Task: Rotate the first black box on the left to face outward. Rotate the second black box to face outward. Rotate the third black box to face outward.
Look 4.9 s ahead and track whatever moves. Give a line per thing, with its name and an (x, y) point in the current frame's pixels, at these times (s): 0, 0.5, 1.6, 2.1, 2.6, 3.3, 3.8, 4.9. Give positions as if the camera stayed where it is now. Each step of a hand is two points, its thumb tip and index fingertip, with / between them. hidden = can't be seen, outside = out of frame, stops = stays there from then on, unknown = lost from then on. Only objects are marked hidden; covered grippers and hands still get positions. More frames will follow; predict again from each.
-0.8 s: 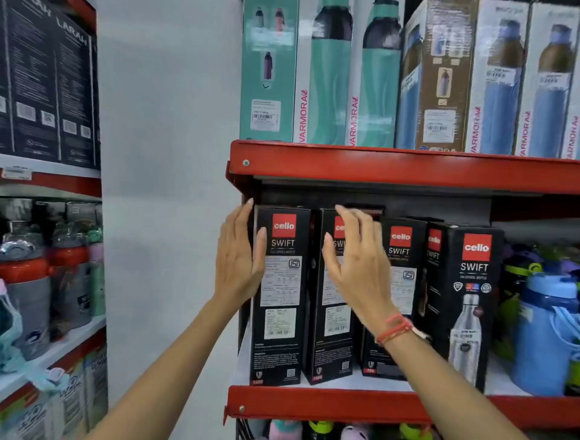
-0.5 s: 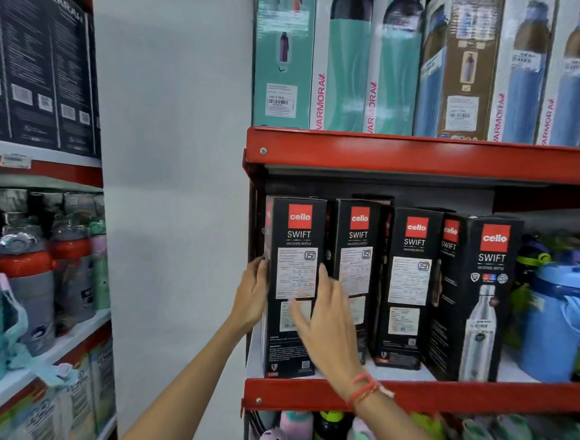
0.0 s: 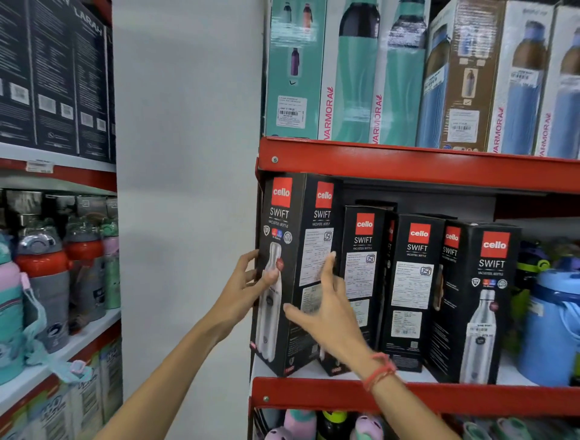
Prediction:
black Cello Swift bottle box: (295, 274) (291, 277) (296, 288) stops
black Cello Swift bottle box: (358, 287) (358, 287) (359, 287) (372, 288) (352, 285) stops
black Cello Swift bottle box: (411, 292) (411, 292) (411, 292) (411, 292) (411, 292) (416, 291) (441, 299) (412, 292)
left hand: (278, 271)/(266, 251) (288, 296)/(266, 246) (317, 284)/(298, 252) (378, 305)/(339, 247) (357, 294)/(326, 250) (363, 292)/(349, 255) (438, 334)/(409, 267) (398, 297)/(379, 260)
right hand: (281, 303)/(333, 247) (299, 289)/(317, 238) (333, 287)/(388, 245) (388, 300)/(404, 236) (359, 292)/(375, 241) (389, 291)/(425, 251) (468, 293)/(475, 234) (421, 289)/(442, 245)

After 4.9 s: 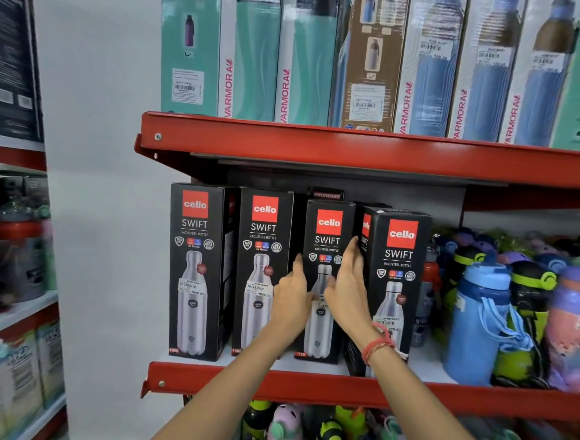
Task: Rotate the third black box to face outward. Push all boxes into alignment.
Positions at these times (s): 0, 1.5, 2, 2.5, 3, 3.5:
black Cello Swift bottle box: (324, 281) (323, 282) (323, 282) (323, 282) (325, 281) (336, 290)
left hand: (310, 286)/(295, 248) (224, 319)/(234, 292) (231, 308)/(233, 294) (219, 324)/(232, 308) (309, 311)/(299, 303) (317, 338)/(308, 320)
right hand: (331, 279)/(355, 233) (266, 309)/(275, 295) (272, 309)/(285, 294) (277, 328)/(290, 306) (335, 316)/(345, 307) (354, 339)/(358, 322)

